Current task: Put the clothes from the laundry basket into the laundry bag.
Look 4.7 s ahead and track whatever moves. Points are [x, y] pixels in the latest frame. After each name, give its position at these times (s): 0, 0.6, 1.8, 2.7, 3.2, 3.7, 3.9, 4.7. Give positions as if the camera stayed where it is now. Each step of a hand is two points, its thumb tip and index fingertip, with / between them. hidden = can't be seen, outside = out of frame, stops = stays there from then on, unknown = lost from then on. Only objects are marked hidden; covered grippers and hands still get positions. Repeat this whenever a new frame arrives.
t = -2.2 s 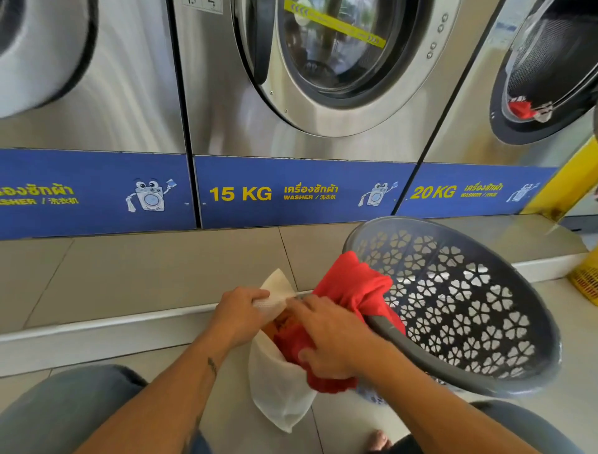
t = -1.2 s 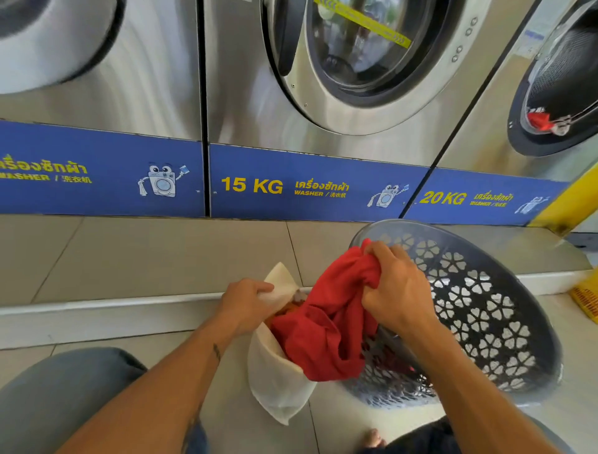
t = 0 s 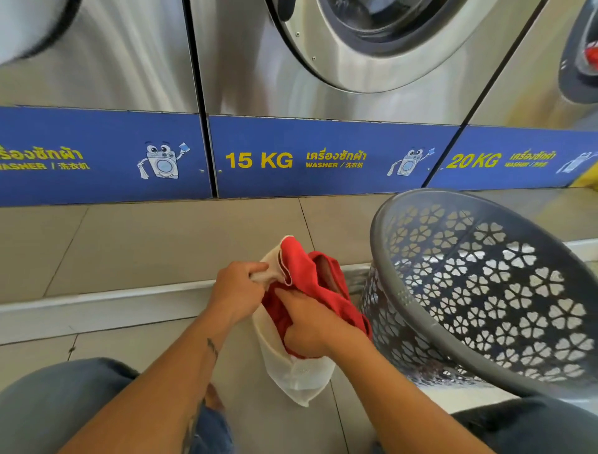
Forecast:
red garment: [316, 288] [299, 318] [299, 330] [306, 329] [300, 332] [308, 351] [304, 345] [295, 335]
white mesh laundry bag: [290, 360] [287, 370] [278, 362] [289, 357] [296, 378] [302, 402] [306, 397] [295, 399]
left hand: [261, 284]/[267, 265] [267, 288]/[273, 270] [266, 294]/[282, 275] [289, 301]/[292, 269] [262, 334]/[286, 283] [263, 345]/[296, 294] [271, 345]/[295, 298] [253, 338]/[279, 295]
right hand: [285, 328]/[272, 298] [317, 342]/[324, 290] [308, 335]/[315, 292] [310, 307]/[317, 289] [321, 360]/[317, 315] [328, 394]/[340, 346] [326, 366]/[324, 340] [300, 374]/[281, 367]

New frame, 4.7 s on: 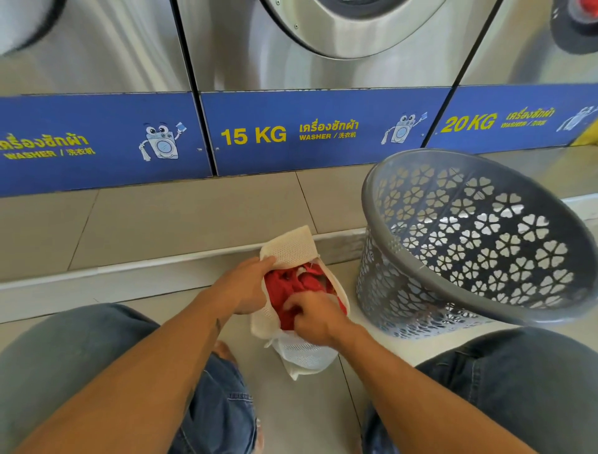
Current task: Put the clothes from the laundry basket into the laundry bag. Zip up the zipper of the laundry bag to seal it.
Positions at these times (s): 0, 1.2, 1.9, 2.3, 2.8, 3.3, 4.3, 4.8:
red garment: [293, 288] [290, 286] [288, 295] [288, 304] [285, 301] [290, 308] [292, 323] [290, 338]
white mesh laundry bag: [295, 341] [284, 326] [284, 335] [284, 337] [285, 340] [277, 342] [270, 326] [275, 332]
left hand: [255, 290]/[277, 253] [269, 266]/[280, 253] [284, 268]/[283, 259] [276, 286]/[268, 261] [265, 279]/[266, 245] [277, 263]/[287, 263] [272, 248]/[281, 249] [283, 279]/[293, 274]
right hand: [300, 320]/[282, 316] [290, 315]/[293, 278] [291, 325]/[280, 296] [291, 329]/[279, 293] [303, 319]/[288, 283] [314, 302]/[293, 294] [295, 272]/[284, 273] [297, 284]/[294, 284]

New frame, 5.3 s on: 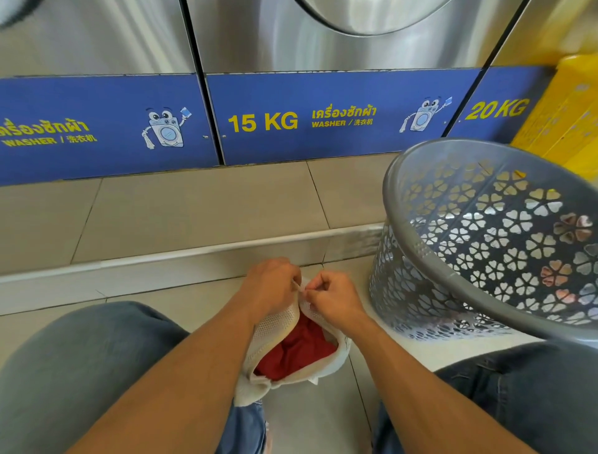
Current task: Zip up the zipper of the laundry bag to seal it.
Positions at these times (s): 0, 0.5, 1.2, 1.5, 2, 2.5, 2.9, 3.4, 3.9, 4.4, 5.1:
red garment: [297, 348] [310, 319] hidden hidden hidden hidden hidden hidden hidden hidden hidden
white mesh laundry bag: [285, 342] [280, 323] [291, 335] [278, 315] [284, 336] [289, 365] [302, 359] [297, 362] [296, 353] [296, 354] [297, 344]
left hand: [294, 283]/[299, 281] [241, 263]/[249, 261] [286, 295]/[291, 293] [254, 274]/[261, 276] [281, 287]/[294, 286] [278, 314]/[290, 310] [279, 304]/[292, 308] [270, 307]/[285, 309] [279, 316]/[288, 310] [278, 318]/[287, 310] [274, 314]/[286, 303]
right hand: [307, 298]/[305, 297] [320, 305]/[316, 303] [324, 319]/[319, 316] [316, 317]/[312, 316] [310, 296]/[307, 286] [305, 318]/[300, 307] [308, 326]/[297, 324] [292, 340]/[285, 346] [289, 346]/[282, 334] [290, 337]/[272, 323] [288, 345]/[279, 334]

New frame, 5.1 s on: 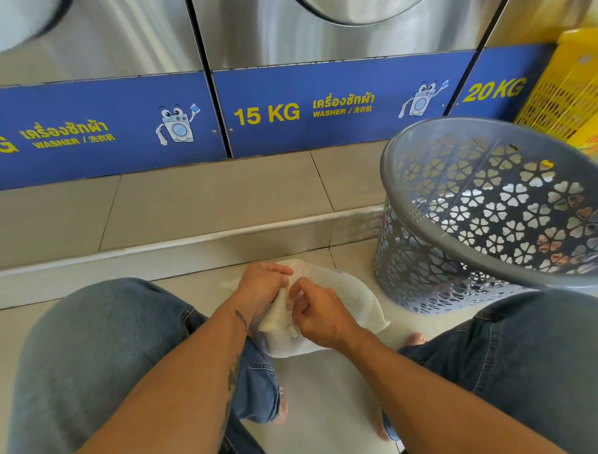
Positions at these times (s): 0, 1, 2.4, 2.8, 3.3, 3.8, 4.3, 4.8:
white mesh laundry bag: [306, 311] [303, 304] [308, 294] [305, 291] [305, 289] [305, 288] [309, 286] [307, 284]
left hand: [285, 285]/[295, 275] [277, 278]/[285, 270] [299, 277]/[297, 277] [299, 272]/[295, 274] [300, 273]/[301, 273] [304, 275]/[297, 273] [300, 267]/[298, 266] [303, 268]/[299, 267]
right hand: [298, 311]/[290, 301] [296, 330]/[284, 301] [307, 300]/[308, 304] [315, 306]/[312, 305] [310, 292]/[313, 296] [313, 293]/[318, 297] [314, 297]/[321, 306] [314, 284]/[311, 289]

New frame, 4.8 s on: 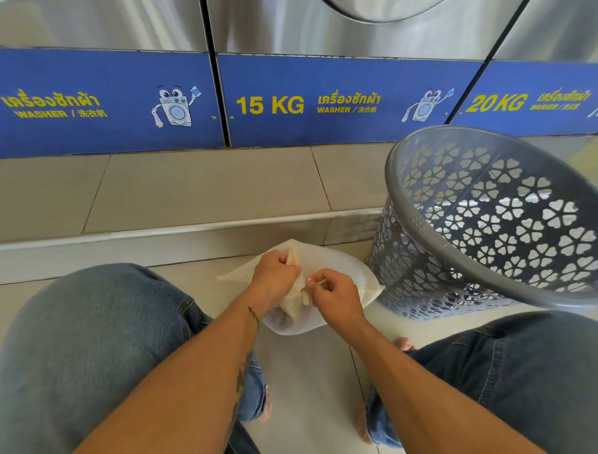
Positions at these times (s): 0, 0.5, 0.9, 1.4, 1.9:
white mesh laundry bag: [302, 284] [303, 283] [288, 274] [266, 286] [267, 249]
left hand: [299, 267]/[294, 266] [299, 264]/[299, 261] [268, 244]/[274, 246] [257, 261]/[219, 247] [245, 232]/[226, 215]
right hand: [309, 284]/[306, 289] [307, 289]/[302, 291] [307, 269]/[302, 262] [290, 266]/[310, 262] [280, 228]/[318, 202]

